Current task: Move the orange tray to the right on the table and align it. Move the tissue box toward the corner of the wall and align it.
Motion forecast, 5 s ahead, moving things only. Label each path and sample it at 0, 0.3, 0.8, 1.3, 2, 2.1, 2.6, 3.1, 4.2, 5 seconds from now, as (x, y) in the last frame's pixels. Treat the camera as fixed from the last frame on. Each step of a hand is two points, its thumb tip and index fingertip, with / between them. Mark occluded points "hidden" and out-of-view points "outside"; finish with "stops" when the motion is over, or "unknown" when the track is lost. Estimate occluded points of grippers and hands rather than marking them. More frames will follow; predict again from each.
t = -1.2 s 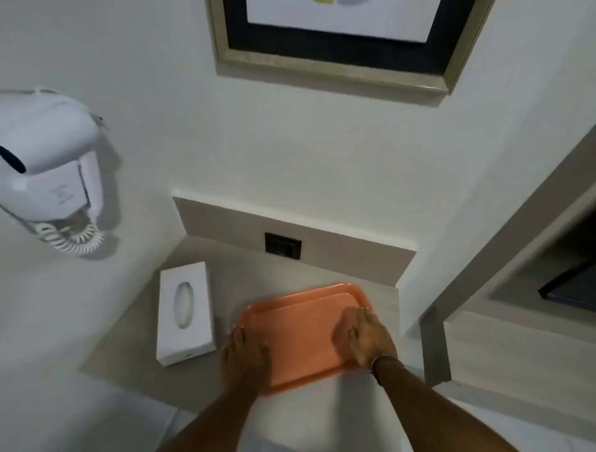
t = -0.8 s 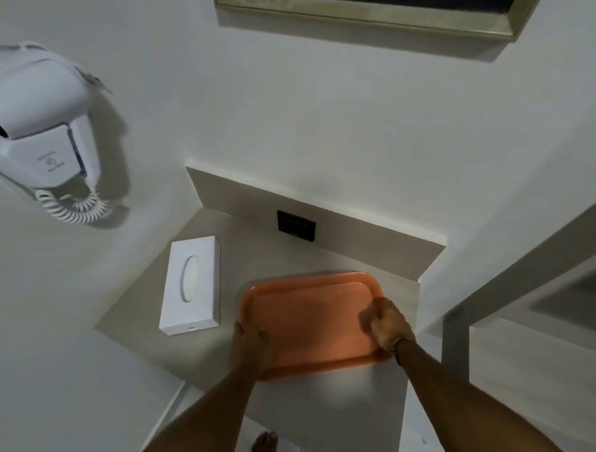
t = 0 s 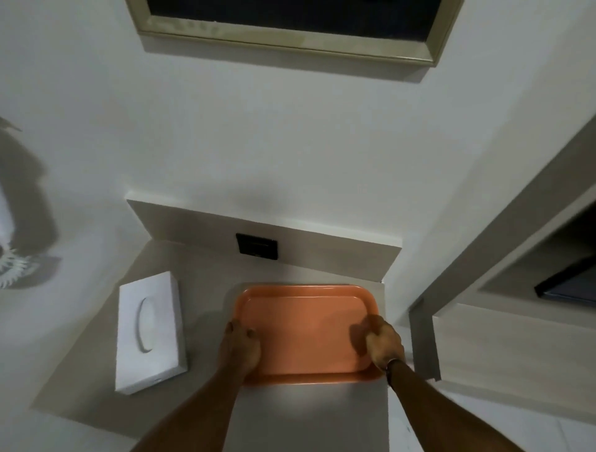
orange plastic tray: (306, 334) (315, 328) (315, 326) (313, 326) (317, 323) (319, 317) (320, 307) stops
white tissue box: (150, 331) (150, 331) (150, 331) (150, 331) (150, 331) (150, 331) (150, 331) (150, 331) (152, 328) (155, 278)
left hand: (248, 330)/(239, 325) (259, 311)/(252, 307) (262, 309)/(251, 299) (286, 374)/(282, 340) (293, 394)/(289, 359) (295, 386)/(291, 352) (297, 372)/(294, 341) (262, 382)/(255, 348) (129, 372)/(112, 353) (127, 308)/(120, 294)
right hand: (371, 336)/(367, 322) (379, 343)/(375, 328) (379, 342)/(379, 326) (333, 379)/(348, 348) (316, 400)/(330, 362) (318, 392)/(333, 355) (318, 375)/(333, 340) (298, 395)/(308, 349) (154, 364)/(165, 346) (148, 305)/(169, 287)

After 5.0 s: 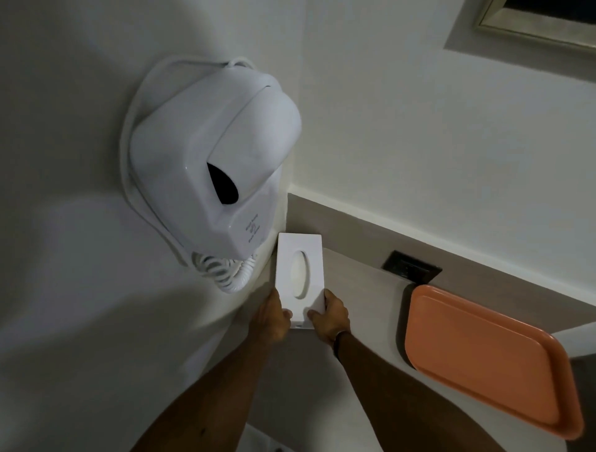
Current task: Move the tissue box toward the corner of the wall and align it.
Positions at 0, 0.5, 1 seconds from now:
left hand: (289, 311)/(278, 292) (288, 309)/(270, 287) (295, 349)/(295, 310)
right hand: (308, 311)/(323, 294) (310, 311)/(329, 291) (324, 346)/(314, 308)

